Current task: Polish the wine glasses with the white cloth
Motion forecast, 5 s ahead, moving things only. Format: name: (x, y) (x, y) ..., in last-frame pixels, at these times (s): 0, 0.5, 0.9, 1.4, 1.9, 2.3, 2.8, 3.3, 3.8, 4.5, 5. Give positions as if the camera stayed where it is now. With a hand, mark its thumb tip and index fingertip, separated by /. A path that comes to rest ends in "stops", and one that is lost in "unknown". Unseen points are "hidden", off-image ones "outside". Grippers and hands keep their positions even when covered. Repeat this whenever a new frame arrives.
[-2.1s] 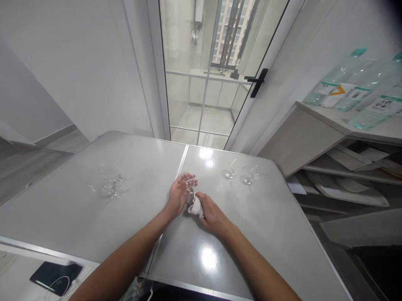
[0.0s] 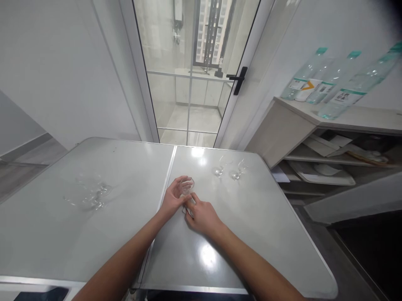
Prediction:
white cloth: (187, 211) (207, 199) (234, 218) (235, 219) (196, 203) (194, 197) (198, 197) (195, 193) (192, 191) (191, 199) (189, 203)
clear wine glass: (186, 189) (214, 186) (238, 186) (245, 185) stops
left hand: (191, 197)/(185, 177) (182, 187)/(180, 175) (184, 187)/(182, 178) (185, 187)/(183, 180) (196, 198)/(196, 194) (190, 190)/(189, 192) (191, 192)/(191, 187) (188, 191)/(191, 189) (186, 192)/(186, 193) (162, 179)/(160, 179) (102, 198)/(73, 201)
right hand: (189, 211)/(185, 204) (209, 200)/(210, 199) (230, 195)/(231, 197) (231, 193)/(232, 198) (203, 186)/(195, 188) (204, 187)/(200, 193) (206, 191)/(203, 188) (203, 190)/(200, 183) (199, 195)/(198, 184) (201, 193)/(200, 187) (198, 195)/(196, 191)

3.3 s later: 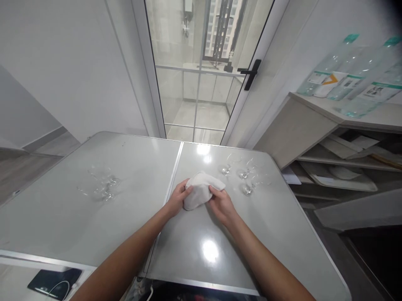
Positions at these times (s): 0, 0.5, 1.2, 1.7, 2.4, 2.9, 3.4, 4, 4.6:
white cloth: (201, 190) (198, 188) (197, 195) (195, 199) (220, 179) (212, 186) (206, 189) (205, 190) (205, 185)
clear wine glass: (97, 194) (97, 194) (97, 194) (96, 193) (200, 187) (200, 188) (201, 191) (201, 191) (199, 188)
left hand: (194, 188)/(197, 186) (192, 188)/(192, 189) (168, 174)/(167, 174) (112, 190)/(85, 191) (199, 195)/(195, 178) (196, 197)/(194, 181) (197, 198)/(198, 185) (199, 200)/(198, 184) (196, 194)/(197, 182)
right hand: (209, 187)/(206, 180) (205, 192)/(204, 181) (207, 190)/(206, 184) (204, 192)/(202, 187) (215, 187)/(214, 181) (206, 192)/(208, 181) (203, 199)/(207, 183) (203, 199)/(207, 180) (207, 186)/(206, 177)

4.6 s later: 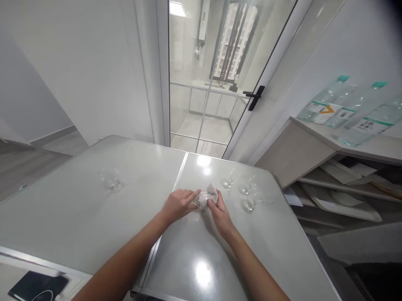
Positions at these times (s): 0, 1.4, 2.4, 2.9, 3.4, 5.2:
white cloth: (209, 197) hidden (201, 203) (202, 204) (203, 201) (215, 191)
left hand: (199, 205)/(201, 193) (185, 184)/(182, 191) stops

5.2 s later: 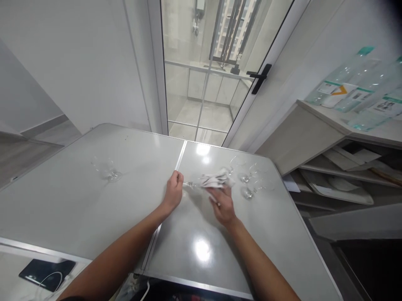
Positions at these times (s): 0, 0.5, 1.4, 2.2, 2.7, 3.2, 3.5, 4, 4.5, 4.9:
white cloth: (215, 180) (200, 186) (209, 182) (210, 211) (212, 185) (205, 206) (216, 185) (208, 202) (205, 206) (201, 204)
clear wine glass: (198, 184) (199, 190) (204, 183) (206, 190) (205, 189) (206, 186) (207, 183) (204, 199) (205, 180) (211, 188)
left hand: (183, 174)/(180, 182) (189, 181)/(188, 188) (187, 178)/(186, 183) (188, 181)/(188, 188) (191, 180)/(189, 188) (188, 179)/(187, 187) (190, 178)/(188, 187) (197, 192)/(195, 197) (194, 180)/(192, 187) (207, 191)/(205, 189)
right hand: (210, 196)/(205, 189) (202, 202)/(193, 192) (220, 188)/(210, 175) (220, 185)/(208, 187) (203, 200)/(198, 188) (216, 187)/(210, 189) (212, 193)/(217, 177) (209, 187)/(207, 194) (212, 187)/(206, 180) (207, 189)/(204, 188)

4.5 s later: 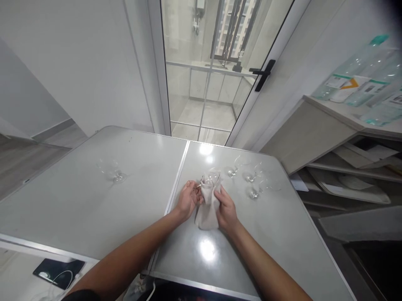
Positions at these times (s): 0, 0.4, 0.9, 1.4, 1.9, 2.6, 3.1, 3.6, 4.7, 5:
white cloth: (209, 207) (205, 204) (203, 218) (209, 226) (203, 212) (210, 208) (202, 218) (203, 218) (205, 224) (216, 225)
clear wine glass: (209, 180) (214, 187) (199, 185) (203, 188) (200, 183) (202, 192) (196, 185) (203, 186) (239, 184) (239, 184)
left hand: (197, 180)/(196, 187) (210, 191)/(209, 189) (198, 181)/(203, 175) (198, 185)/(206, 178) (198, 186)/(199, 173) (205, 204)/(198, 182) (204, 192)/(196, 174) (209, 195)/(201, 173) (201, 182)/(193, 196) (198, 183)/(196, 197)
right hand: (216, 187)/(210, 180) (211, 189)/(207, 188) (206, 195)/(198, 202) (205, 197)/(196, 202) (216, 186)/(209, 190) (216, 188)/(215, 197) (207, 208)/(197, 195) (208, 206)/(203, 196) (210, 204)/(210, 210) (217, 197)/(216, 201)

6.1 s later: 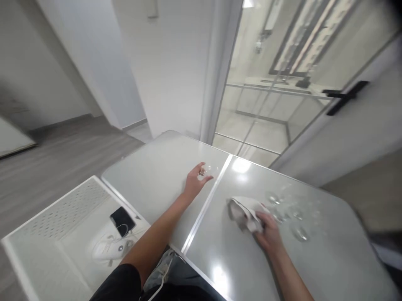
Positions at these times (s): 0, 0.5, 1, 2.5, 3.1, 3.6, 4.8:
white cloth: (246, 213) (248, 200) (246, 213) (258, 221) (254, 222) (253, 222) (236, 214)
clear wine glass: (207, 172) (229, 201) (231, 208) (237, 213) (235, 214) (233, 214) (231, 230)
left hand: (209, 177)/(202, 165) (233, 208)/(235, 195) (235, 217)/(234, 203) (238, 218)/(226, 217) (237, 216)/(225, 219) (236, 222)/(230, 218) (232, 233)/(226, 236)
right hand: (257, 212)/(257, 211) (249, 219)/(249, 216) (250, 219)/(249, 196) (269, 217)/(255, 202) (262, 226)/(248, 212) (264, 214)/(250, 204) (253, 240)/(239, 217)

